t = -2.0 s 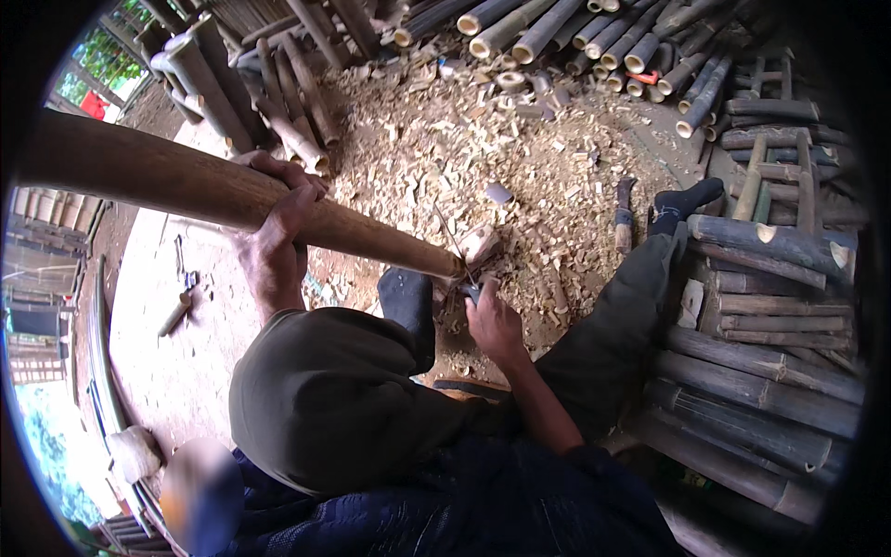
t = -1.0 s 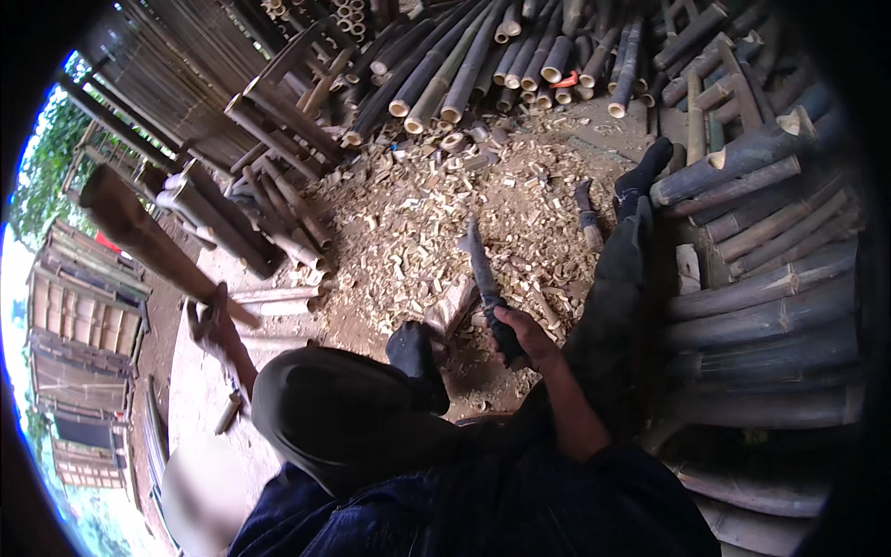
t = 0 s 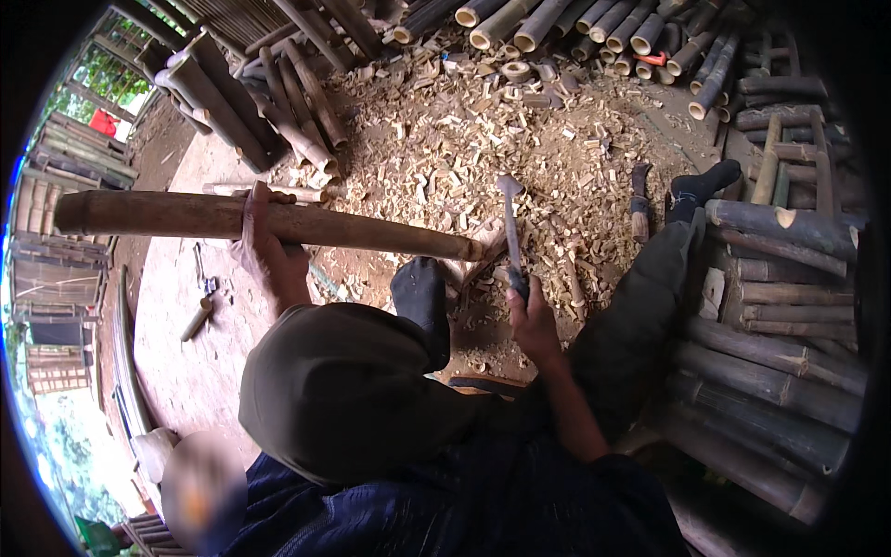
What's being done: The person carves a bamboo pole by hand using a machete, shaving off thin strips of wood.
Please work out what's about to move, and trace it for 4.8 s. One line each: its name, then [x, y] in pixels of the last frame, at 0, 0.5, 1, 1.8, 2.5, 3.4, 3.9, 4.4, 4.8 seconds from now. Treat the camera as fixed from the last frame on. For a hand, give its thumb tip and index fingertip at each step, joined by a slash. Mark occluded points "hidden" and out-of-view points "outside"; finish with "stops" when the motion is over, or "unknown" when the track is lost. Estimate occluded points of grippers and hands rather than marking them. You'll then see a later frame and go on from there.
brown bamboo pole: [278, 223] [290, 210] [298, 205] [289, 235] [293, 227] [279, 229] [280, 232] [281, 227] [284, 225]
machete with dark handle: [514, 248] [473, 241] [472, 231] [501, 213] [489, 252] [488, 255] [490, 255] [476, 237] [477, 242]
left hand: [256, 189]/[260, 195] [275, 177]/[280, 187] [288, 169]/[290, 181] [252, 204]/[257, 208] [266, 203]/[262, 197] [264, 196]/[265, 200] [249, 205]/[247, 211] [264, 197]/[256, 199] [251, 199]/[242, 199]
right hand: [511, 291]/[521, 281] [481, 279]/[496, 267] [479, 277]/[498, 270] [498, 273]/[514, 271] [494, 286]/[511, 276] [495, 287]/[514, 283] [495, 290]/[513, 289] [491, 283]/[509, 278] [488, 280]/[507, 279]

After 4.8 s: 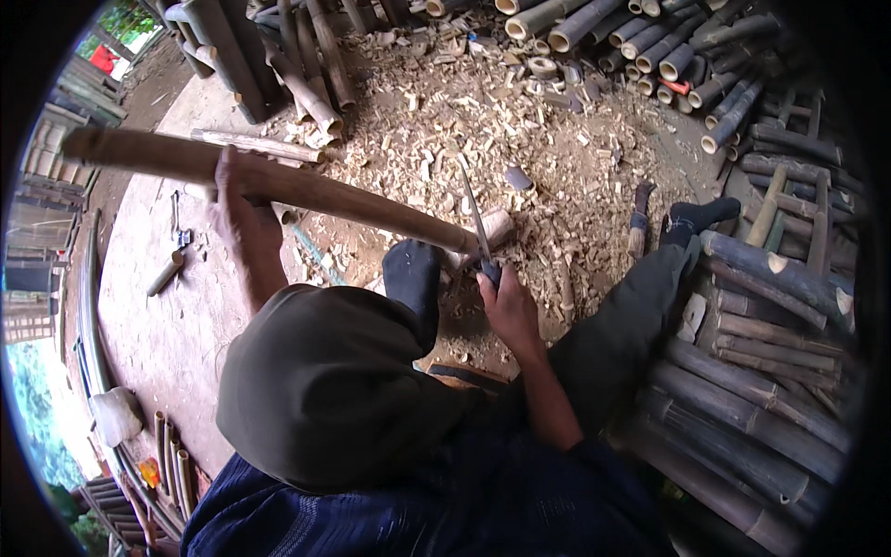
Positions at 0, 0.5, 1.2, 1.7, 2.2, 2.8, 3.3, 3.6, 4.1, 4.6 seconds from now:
brown bamboo pole: [278, 182] [260, 204] [278, 205] [259, 203] [239, 223] [215, 236] [201, 217] [222, 213] [225, 216] [217, 232]
machete with dark handle: [479, 230] [484, 223] [488, 250] [491, 248] [491, 252] [482, 230] [553, 185] [498, 237] [487, 237] [511, 243]
left hand: [247, 147]/[236, 147] [247, 156]/[229, 162] [239, 167]/[224, 176] [255, 161]/[238, 168] [242, 180]/[229, 165] [258, 172]/[242, 163] [275, 162]/[247, 151] [273, 168]/[246, 146] [318, 182]/[285, 137] [319, 203]/[307, 208]
right hand: [486, 271]/[503, 272] [488, 274]/[506, 273] [482, 272]/[503, 268] [487, 278]/[507, 278] [490, 281]/[507, 282] [492, 280]/[510, 279] [504, 274]/[524, 251] [495, 280]/[511, 280] [495, 285]/[510, 288] [505, 284]/[520, 283]

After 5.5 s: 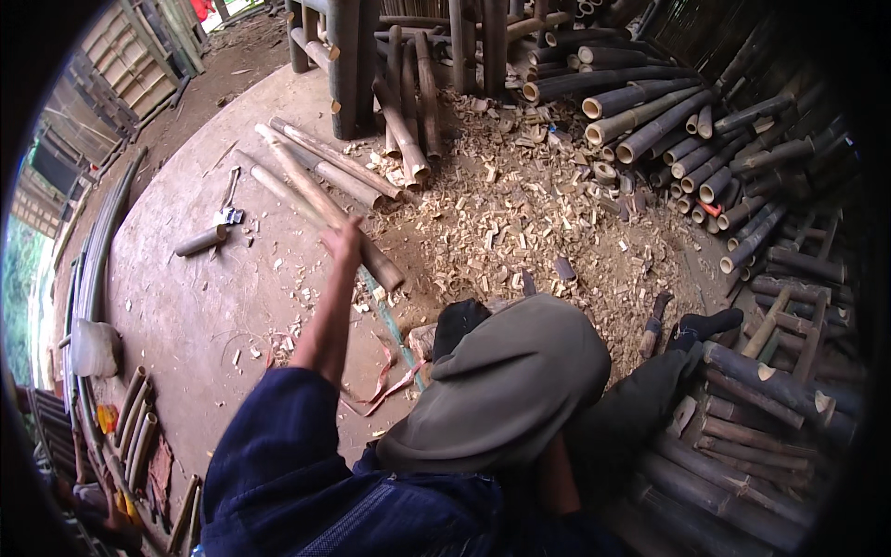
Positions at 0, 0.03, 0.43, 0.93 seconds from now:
brown bamboo pole: [331, 213] [323, 212] [316, 166] [316, 166]
machete with dark handle: [529, 284] [526, 283] [530, 302] [518, 312]
left hand: [357, 216]/[339, 225] [349, 212]/[331, 222] [333, 220]/[296, 227] [319, 215]/[303, 205]
right hand: [522, 377]/[545, 368] [522, 377]/[545, 367] [516, 388]/[538, 376] [507, 378]/[526, 364]

